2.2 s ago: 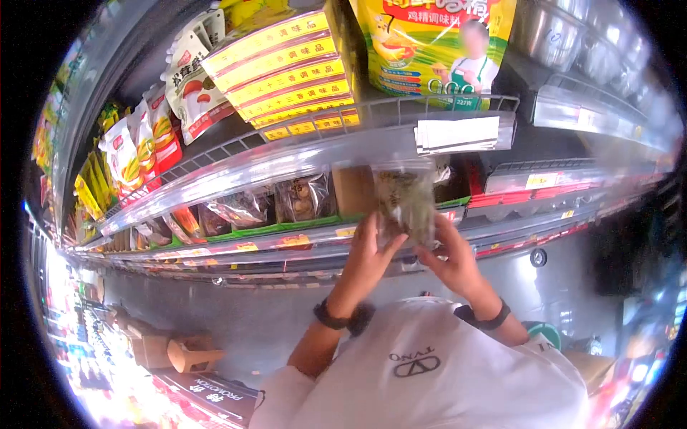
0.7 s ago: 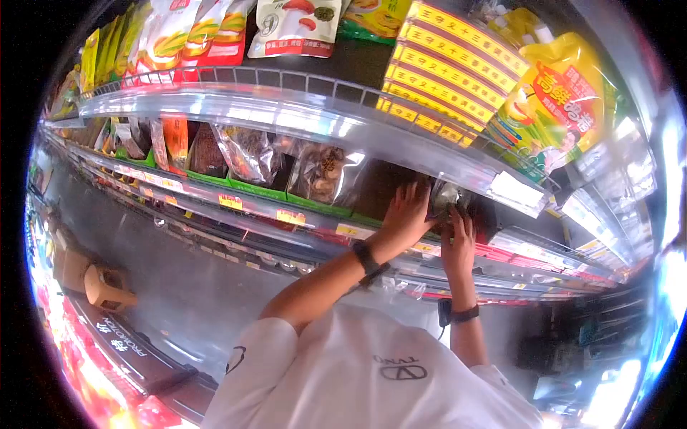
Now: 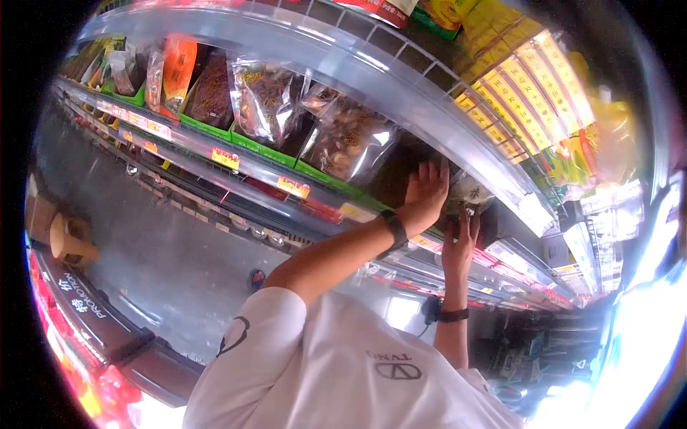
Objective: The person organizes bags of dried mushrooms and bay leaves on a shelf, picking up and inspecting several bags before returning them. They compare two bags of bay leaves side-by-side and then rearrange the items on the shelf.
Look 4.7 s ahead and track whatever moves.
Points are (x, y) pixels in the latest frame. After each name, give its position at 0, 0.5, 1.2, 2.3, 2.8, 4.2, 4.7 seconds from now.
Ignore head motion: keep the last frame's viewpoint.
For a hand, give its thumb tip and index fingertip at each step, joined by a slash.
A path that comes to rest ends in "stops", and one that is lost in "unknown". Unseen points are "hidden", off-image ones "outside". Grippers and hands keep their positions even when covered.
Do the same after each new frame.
clear bag of bay leaves: (468, 193) (459, 200) hidden hidden (435, 179) (454, 265) (451, 263)
clear bag of bay leaves: hidden hidden hidden hidden hidden (397, 223) (397, 239)
left hand: (435, 192)/(440, 161) (431, 208)/(433, 179) (397, 228)/(404, 209) (393, 229)/(406, 212) (394, 227)/(404, 212) (383, 246)/(375, 224) (393, 271)/(379, 248)
right hand: (454, 226)/(464, 207) (451, 235)/(460, 221) (427, 160)/(432, 143) (417, 135)/(424, 130) (455, 193)/(451, 185) (466, 279)/(465, 274) (465, 272)/(461, 271)

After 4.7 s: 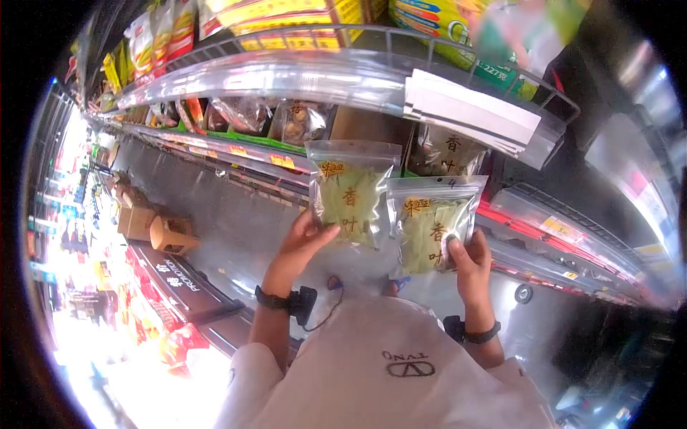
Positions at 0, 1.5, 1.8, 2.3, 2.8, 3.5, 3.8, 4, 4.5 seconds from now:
clear bag of bay leaves: (433, 225) (177, 371) (183, 370) (182, 386) (193, 392) (191, 389) (188, 381) (187, 378) (173, 372)
clear bag of bay leaves: (350, 195) (199, 408) (199, 411) (206, 412) (219, 422) (198, 407) (201, 401) (195, 392) (201, 401)
left hand: (335, 229)/(333, 206) (208, 411)/(207, 411) (209, 417)/(208, 418) (208, 418)/(213, 420) (223, 428)/(213, 415) (192, 408)/(194, 398) (191, 405)/(196, 391) (189, 402)/(191, 385) (195, 403)/(195, 385)
right hand: (452, 240)/(454, 238) (174, 363)/(175, 362) (178, 361)/(181, 361) (177, 377)/(180, 378) (187, 382)/(188, 382) (187, 387)/(194, 383) (180, 377)/(194, 381) (182, 376)/(192, 377) (167, 363)/(180, 372)

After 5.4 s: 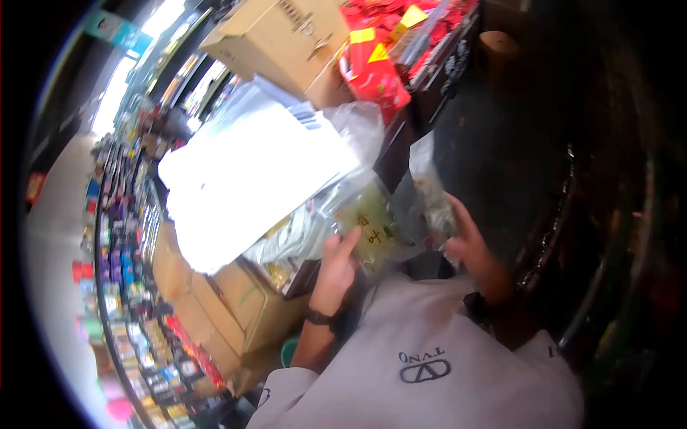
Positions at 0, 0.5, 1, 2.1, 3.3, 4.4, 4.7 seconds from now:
clear bag of bay leaves: (433, 195) (460, 294) (477, 397) outside outside outside outside
clear bag of bay leaves: (368, 220) (440, 264) (489, 374) hidden hidden hidden hidden
left hand: (358, 230)/(360, 220) (417, 282)/(426, 262) (459, 373)/(475, 364) outside outside outside outside
right hand: (446, 244)/(437, 195) (431, 314)/(475, 295) (452, 409)/(480, 399) outside outside outside outside

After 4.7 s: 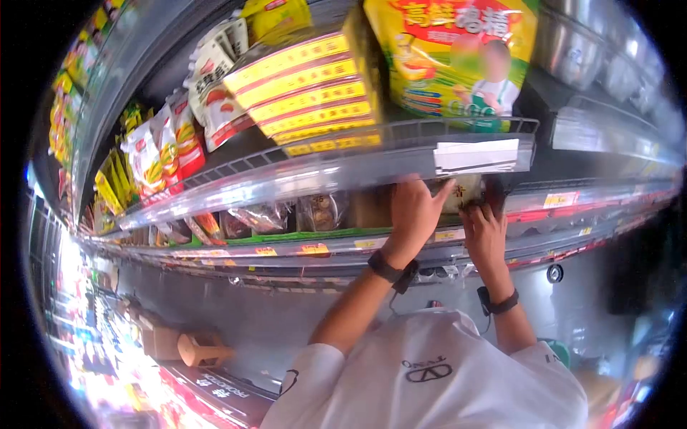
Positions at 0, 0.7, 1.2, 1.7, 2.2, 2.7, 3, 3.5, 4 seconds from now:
clear bag of bay leaves: (459, 193) (445, 206) (433, 189) (449, 190) (443, 194) (435, 194) (436, 202) stops
clear bag of dried mushrooms: hidden (264, 204) (264, 204) (264, 204) (264, 204) (264, 204) (278, 199) (263, 213) (256, 222)
clear bag of dried mushrooms: (322, 211) (322, 211) (322, 211) (322, 211) (322, 211) (322, 211) (322, 211) (322, 211) (318, 198)
left hand: (450, 195)/(421, 184) (331, 203)/(312, 196) (339, 214)/(328, 202) (433, 155)/(429, 149) (415, 172)/(413, 171) (324, 197)/(306, 191) (290, 198)/(258, 194) (259, 221)/(265, 221) (246, 246)/(259, 237)
right hand: (467, 218)/(472, 209) (425, 229)/(425, 216) (427, 199)/(439, 168) (440, 205)/(443, 174) (437, 202)/(439, 179) (414, 234)/(403, 219) (358, 217)/(359, 201) (340, 204)/(345, 196) (332, 209)/(343, 209)

